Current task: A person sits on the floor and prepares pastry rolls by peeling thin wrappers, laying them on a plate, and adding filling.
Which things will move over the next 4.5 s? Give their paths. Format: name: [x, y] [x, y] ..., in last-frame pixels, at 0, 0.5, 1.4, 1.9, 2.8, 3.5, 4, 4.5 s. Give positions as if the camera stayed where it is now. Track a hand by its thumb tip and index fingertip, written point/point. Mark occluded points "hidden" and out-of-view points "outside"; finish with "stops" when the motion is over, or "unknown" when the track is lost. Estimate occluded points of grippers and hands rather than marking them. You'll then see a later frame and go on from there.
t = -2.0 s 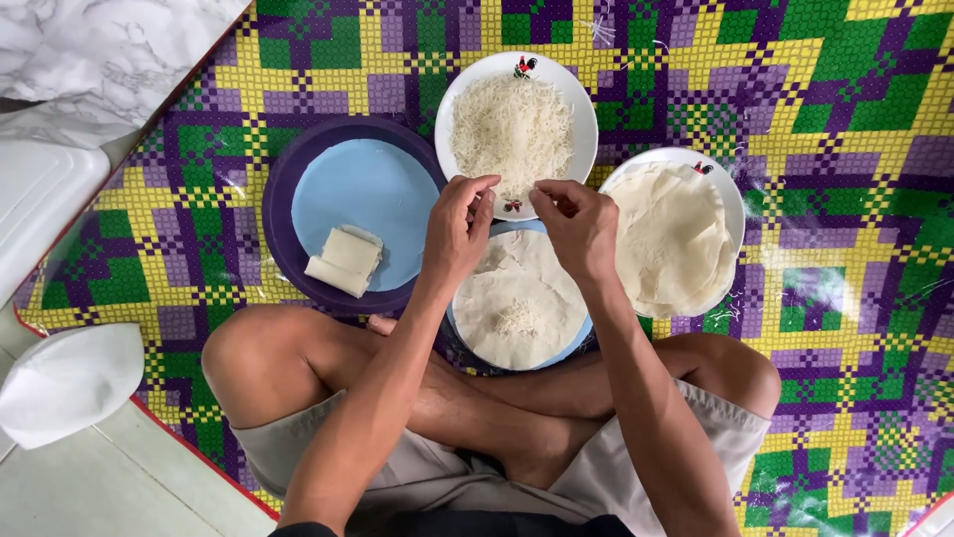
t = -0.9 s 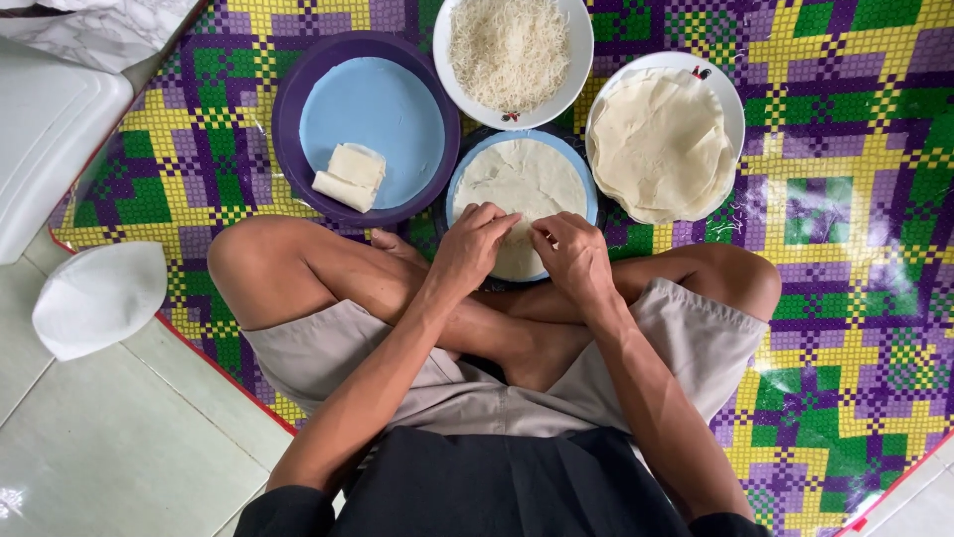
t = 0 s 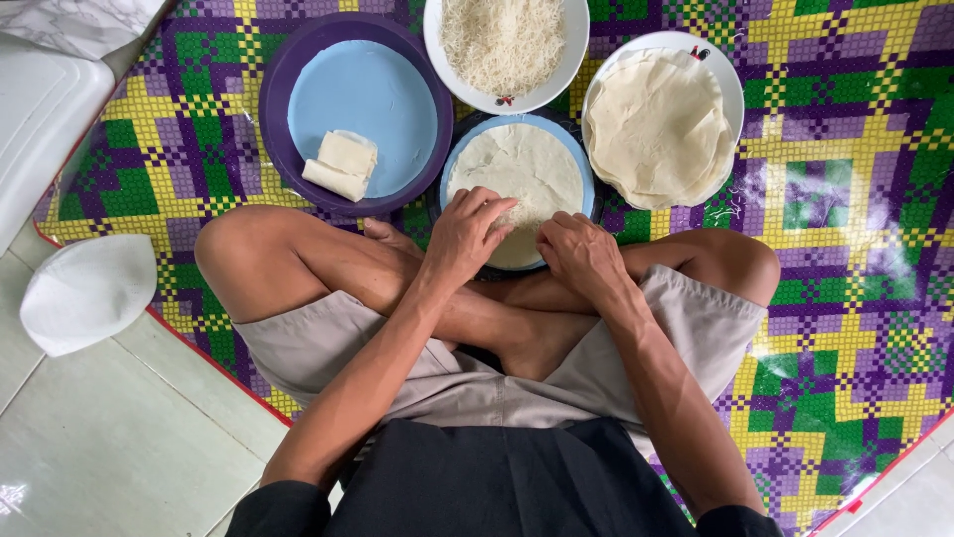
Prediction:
left hand: [513, 221]/[513, 205] [514, 228]/[509, 193] [495, 210]/[497, 208] [502, 226]/[496, 209] [492, 204]/[505, 191] [504, 208]/[502, 209] [490, 169]/[501, 165] [478, 74]/[499, 60]
right hand: [543, 245]/[550, 246] [546, 212]/[529, 204] [548, 201]/[514, 178] [538, 219]/[513, 194] [513, 218]/[507, 206] [529, 208]/[521, 198] [529, 181]/[521, 171] [506, 79]/[518, 62]

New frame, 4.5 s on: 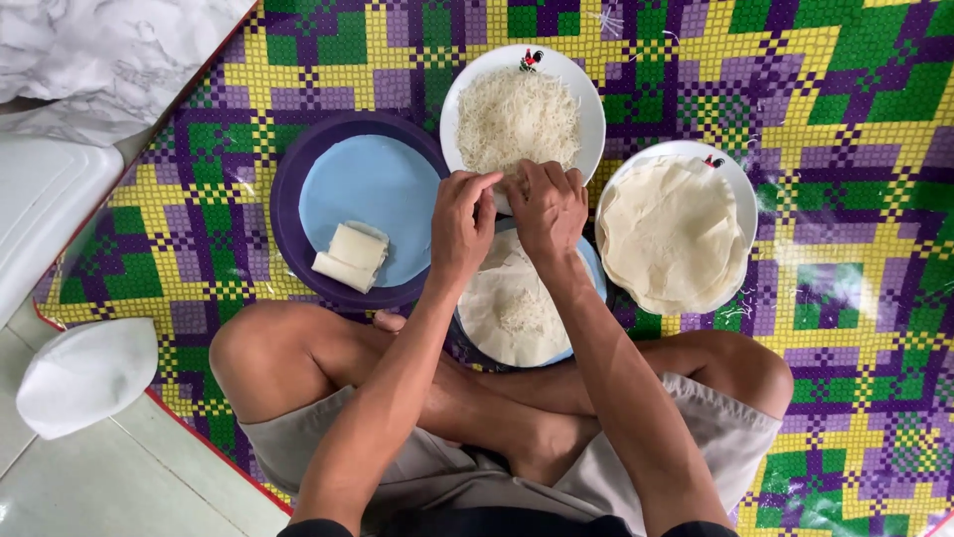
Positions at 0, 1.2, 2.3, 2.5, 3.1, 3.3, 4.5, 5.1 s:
left hand: [485, 187]/[506, 175] [517, 313]/[516, 310] [514, 328]/[497, 284] [512, 321]/[502, 306] [509, 321]/[506, 305] [508, 324]/[504, 311] [505, 322]/[500, 321] [515, 326]/[507, 311]
right hand: [511, 180]/[523, 165] [552, 302]/[548, 296] [525, 316]/[503, 305] [525, 328]/[521, 298] [533, 323]/[524, 303] [538, 321]/[526, 304] [528, 330]/[528, 328] [531, 335]/[522, 313]

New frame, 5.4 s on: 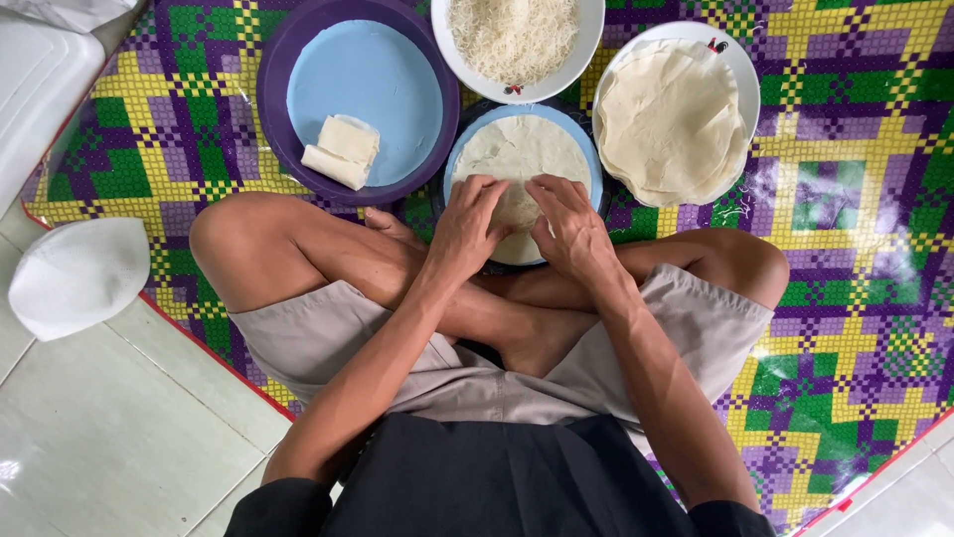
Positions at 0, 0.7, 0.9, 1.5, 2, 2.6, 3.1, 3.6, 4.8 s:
left hand: [518, 223]/[509, 186] [514, 236]/[509, 169] [503, 230]/[491, 182] [469, 210]/[485, 161] [506, 215]/[496, 213] [464, 66]/[488, 46] [461, 68]/[485, 49] [528, 143]/[538, 125] [459, 69]/[476, 54]
right hand: [545, 218]/[523, 181] [544, 203]/[516, 175] [541, 217]/[514, 199] [522, 221]/[507, 208] [528, 208]/[527, 208] [506, 62]/[505, 41] [507, 60]/[504, 65] [539, 151]/[537, 147] [493, 63]/[487, 63]

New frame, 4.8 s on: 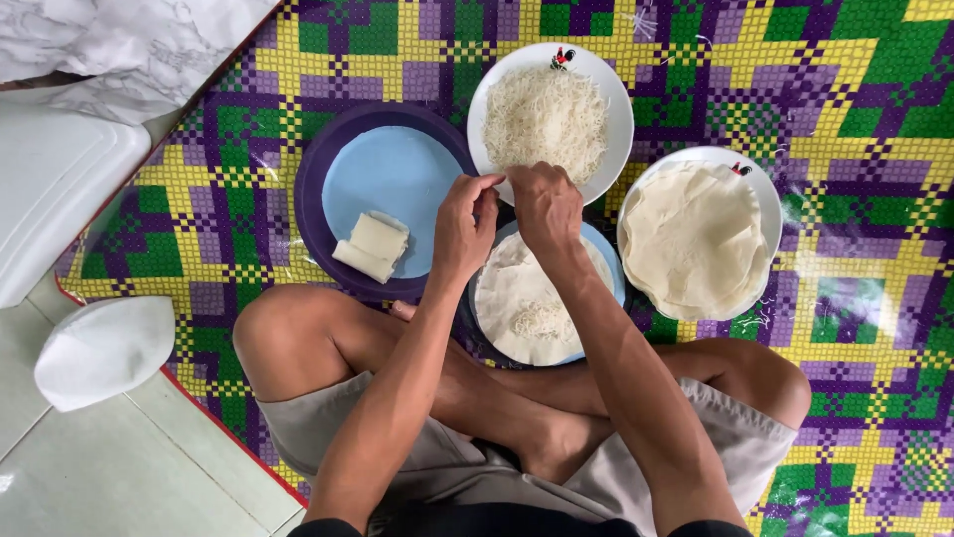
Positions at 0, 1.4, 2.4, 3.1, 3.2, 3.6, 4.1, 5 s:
left hand: [487, 191]/[505, 177] [533, 269]/[538, 265] [546, 252]/[536, 253] [526, 311]/[521, 292] [526, 314]/[520, 284] [525, 316]/[518, 294] [533, 304]/[518, 305] [523, 316]/[528, 278]
right hand: [518, 177]/[512, 175] [577, 240]/[582, 223] [568, 233]/[571, 237] [547, 313]/[547, 277] [541, 315]/[540, 273] [539, 325]/[527, 300] [542, 307]/[538, 303] [553, 314]/[541, 292]

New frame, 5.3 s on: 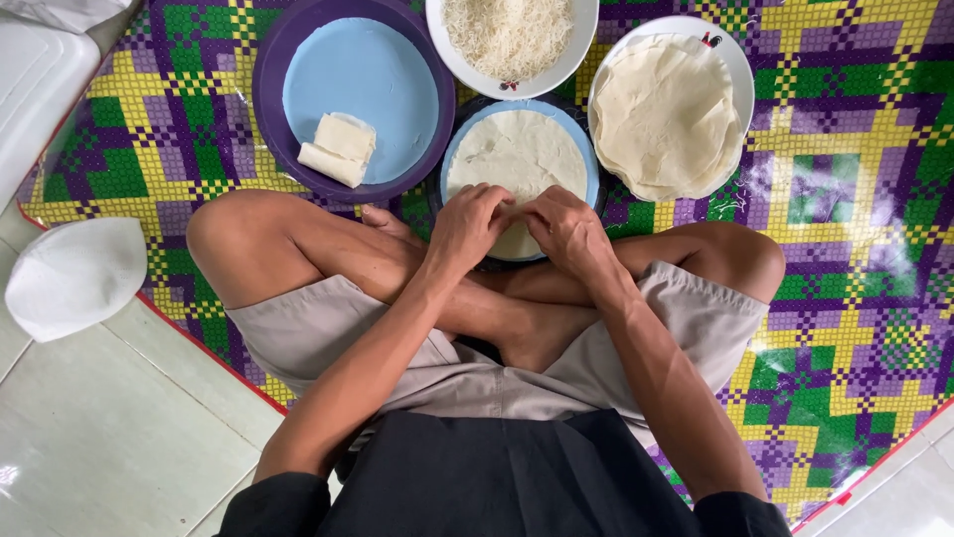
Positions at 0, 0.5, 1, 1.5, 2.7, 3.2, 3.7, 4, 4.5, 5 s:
left hand: [512, 209]/[508, 196] [500, 210]/[500, 192] [510, 224]/[505, 189] [519, 227]/[509, 190] [496, 214]/[499, 190] [500, 190]/[490, 197] [468, 63]/[478, 51] [460, 60]/[471, 46] [516, 143]/[518, 109] [510, 190]/[513, 191]
right hand: [529, 213]/[523, 208] [532, 207]/[525, 202] [529, 217]/[518, 200] [541, 235]/[532, 195] [539, 211]/[530, 193] [526, 192]/[529, 196] [500, 71]/[507, 50] [501, 54]/[500, 48] [527, 151]/[528, 143] [537, 190]/[529, 182]

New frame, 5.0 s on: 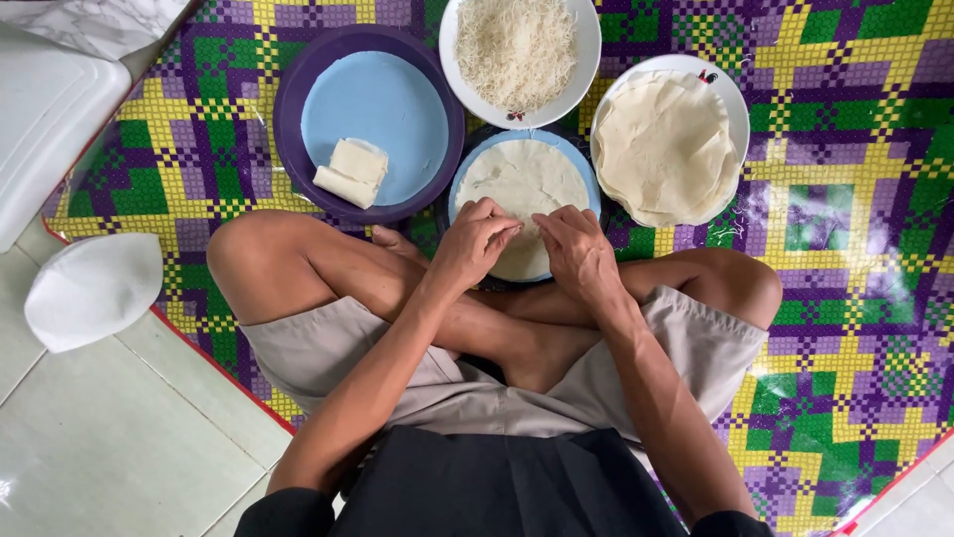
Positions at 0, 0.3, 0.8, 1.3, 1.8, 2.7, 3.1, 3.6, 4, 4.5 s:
left hand: [515, 224]/[517, 225] [517, 232]/[517, 223] [514, 247]/[505, 221] [509, 231]/[504, 218] [513, 229]/[503, 230] [516, 247]/[509, 222] [482, 219]/[488, 214] [511, 242]/[506, 226] [506, 238]/[505, 230] [494, 159]/[499, 150]
right hand: [541, 225]/[533, 217] [538, 228]/[535, 225] [525, 241]/[519, 220] [528, 237]/[523, 225] [535, 233]/[526, 229] [529, 238]/[523, 225] [562, 218]/[557, 210] [529, 240]/[518, 228] [532, 242]/[523, 228] [528, 147]/[526, 140]

